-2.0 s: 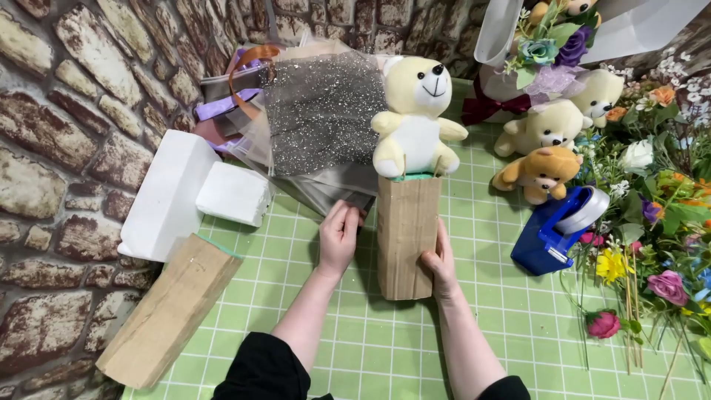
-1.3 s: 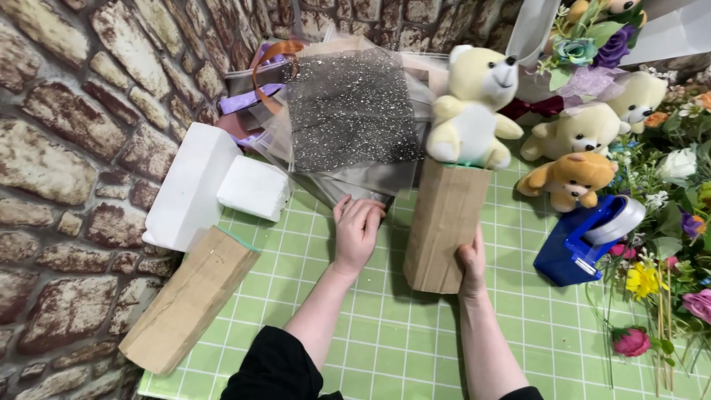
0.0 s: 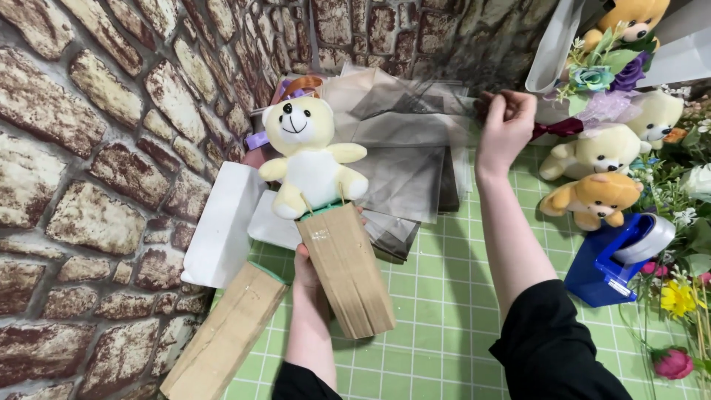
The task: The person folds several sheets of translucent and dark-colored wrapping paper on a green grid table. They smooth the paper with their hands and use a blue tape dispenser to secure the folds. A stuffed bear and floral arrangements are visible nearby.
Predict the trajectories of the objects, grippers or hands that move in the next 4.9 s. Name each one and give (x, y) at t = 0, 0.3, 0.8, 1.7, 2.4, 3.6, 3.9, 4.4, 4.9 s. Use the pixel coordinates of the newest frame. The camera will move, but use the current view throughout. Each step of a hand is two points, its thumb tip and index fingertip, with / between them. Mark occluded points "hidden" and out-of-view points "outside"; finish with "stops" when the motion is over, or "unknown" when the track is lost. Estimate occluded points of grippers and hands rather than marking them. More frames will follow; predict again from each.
cream teddy bear on cardboard stand: (328, 216) (326, 212) (326, 214) (323, 214) (319, 217) (325, 212) (331, 212) (353, 219) (357, 219)
black glitter mesh sheet: (489, 61) (391, 107) (395, 99) (406, 145) (406, 145) (492, 186) (481, 275) (486, 274) (484, 287)
translucent cream wrapping sheet: hidden hidden hidden (366, 122) hidden (449, 195) (464, 327) (480, 334) (486, 337)
stack of translucent and dark wrapping sheets: (400, 167) (400, 167) (400, 167) (400, 167) (396, 181) (465, 199) (474, 281) (476, 316) (468, 316)
left hand: (331, 230)/(335, 194) (305, 242)/(313, 205) (286, 249)/(295, 213) (288, 251)/(298, 219) (292, 243)/(301, 215) (313, 233)/(320, 203) (312, 243)/(328, 216) (342, 231)/(338, 203) (344, 219)/(328, 202)
right hand: (500, 97)/(502, 95) (430, 144)/(427, 153) (403, 150)/(408, 139) (407, 170)/(400, 160) (362, 241)/(367, 212) (515, 244)/(486, 235) (532, 368)/(504, 343) (528, 356)/(559, 301) (553, 336)/(550, 294)

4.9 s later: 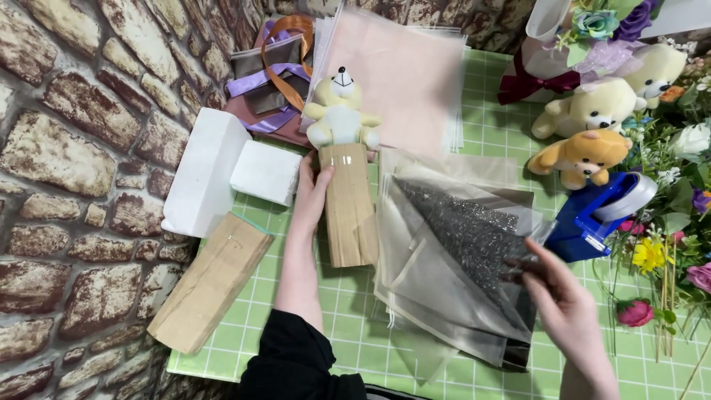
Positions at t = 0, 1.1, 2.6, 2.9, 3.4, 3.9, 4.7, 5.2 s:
cream teddy bear on cardboard stand: (344, 169) (336, 167) (325, 160) stops
black glitter mesh sheet: (467, 236) (443, 26) (427, 103) stops
translucent cream wrapping sheet: (444, 272) (444, 272) (521, 229) (505, 234) (490, 233) (488, 234) (494, 235) (504, 237)
left hand: (330, 166)/(316, 151) (330, 165)/(307, 143) (441, 244)/(442, 214) (424, 240)/(432, 213) (438, 243)/(432, 206) (443, 250)/(445, 215) (449, 264)/(451, 222) (448, 263)/(450, 223)
right hand: (527, 280)/(528, 241) (406, 78)/(399, 75) (477, 246)/(512, 209) (476, 248)/(498, 217) (469, 245)/(472, 234) (459, 249)/(468, 225) (467, 237)/(476, 213) (564, 238)/(620, 241)

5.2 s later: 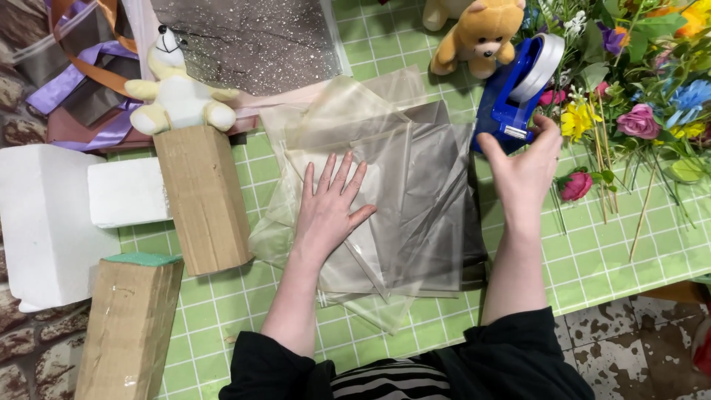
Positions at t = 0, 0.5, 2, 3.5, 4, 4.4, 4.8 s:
right hand: (484, 137)/(539, 118) (493, 140)/(545, 113) (513, 148)/(513, 156) (390, 124)/(356, 134) (391, 125)/(354, 141) (386, 129)/(351, 143) (396, 123)/(354, 139)

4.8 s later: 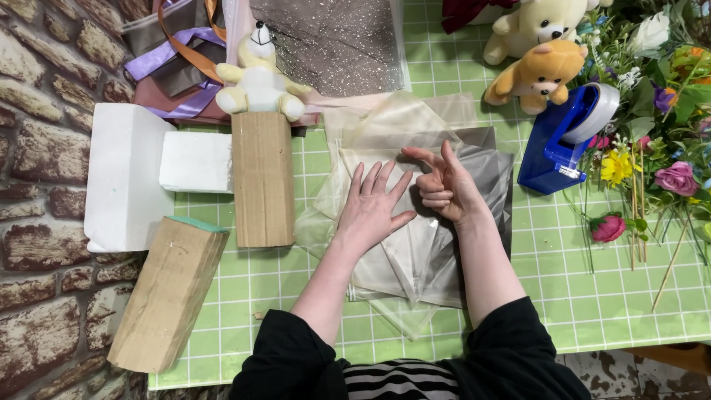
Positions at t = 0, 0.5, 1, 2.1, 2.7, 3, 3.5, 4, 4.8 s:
translucent cream wrapping sheet: (410, 189) (408, 186) (409, 184) (408, 185) (407, 184) (404, 183) (430, 149) (404, 47) (362, 62)
translucent cream wrapping sheet: hidden hidden hidden hidden hidden hidden hidden (408, 210) (425, 216)
left hand: (417, 215)/(408, 173) (418, 214)/(409, 173) (416, 215)/(410, 173) (417, 215)/(408, 175) (417, 215)/(409, 173) (417, 214)/(410, 172) (415, 196)/(398, 149) (397, 194)/(390, 162) (386, 179)/(388, 163)
right hand: (449, 141)/(406, 150) (447, 141)/(402, 154) (445, 141)/(402, 154) (419, 155)/(407, 146) (423, 158)/(405, 144) (472, 146)/(475, 139) (479, 154)/(481, 149) (449, 54)/(449, 51) (462, 170)/(468, 142)

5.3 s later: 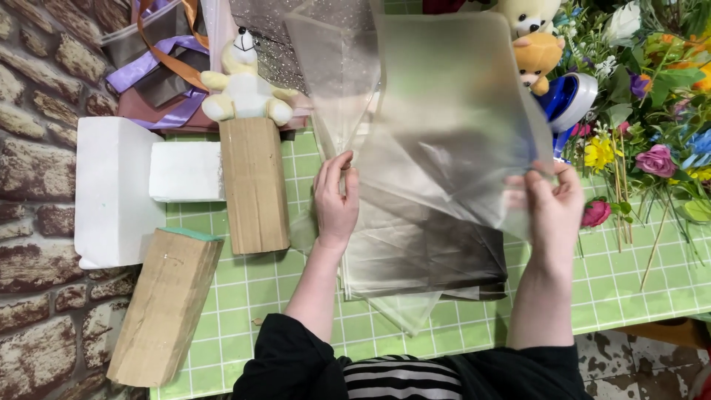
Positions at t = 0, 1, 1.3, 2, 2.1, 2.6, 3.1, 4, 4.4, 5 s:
translucent cream wrapping sheet: (450, 128) (453, 157) (440, 146) (402, 183) (401, 183) (398, 185) (401, 195) stops
left hand: (351, 169)/(352, 155) (351, 184)/(365, 192) (350, 179)/(361, 175) (395, 183)/(387, 154) (392, 182)/(385, 154) (379, 193)/(385, 163) (385, 191)/(393, 170) (406, 199)/(401, 164) (408, 201)/(403, 166) (412, 205)/(402, 166)
right hand: (530, 174)/(543, 165) (521, 178)/(528, 153) (496, 183)/(519, 151) (410, 220)/(420, 171) (407, 220)/(405, 180) (430, 199)/(414, 180) (414, 210)/(404, 178) (405, 207)/(411, 169) (405, 207)/(411, 169) (422, 201)/(440, 157)

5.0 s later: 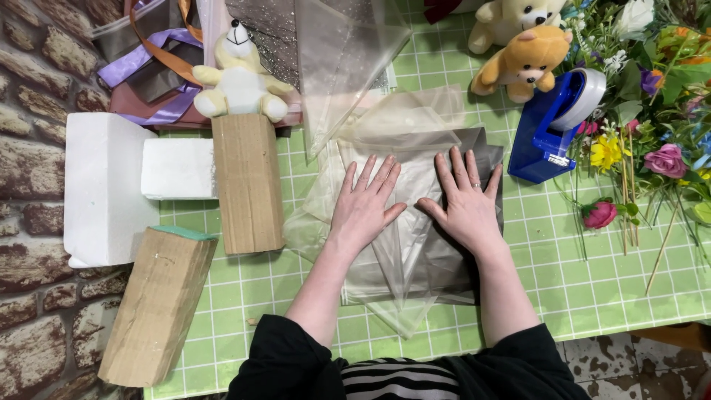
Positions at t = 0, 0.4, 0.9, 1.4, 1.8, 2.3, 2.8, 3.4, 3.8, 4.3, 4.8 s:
translucent cream wrapping sheet: (400, 196) (401, 200) (399, 199) (396, 198) (397, 196) (397, 193) (398, 190) (399, 190) (399, 190) (400, 191) (429, 138)
left hand: (407, 205)/(398, 165) (406, 204)/(398, 164) (404, 203)/(397, 165) (404, 205)/(396, 165) (404, 205)/(396, 165) (405, 205)/(396, 166) (405, 206)/(396, 165) (406, 204)/(397, 166) (405, 205)/(396, 166) (405, 205)/(396, 165) (395, 193)/(383, 147)
right hand: (417, 201)/(437, 156) (579, 156)/(579, 152) (575, 154)/(575, 159) (541, 175)/(544, 177) (535, 170)/(528, 168) (433, 136)/(401, 143) (425, 137)/(395, 147) (416, 133)/(396, 141) (415, 136)/(392, 141) (461, 159)/(459, 164) (464, 154)/(469, 147)

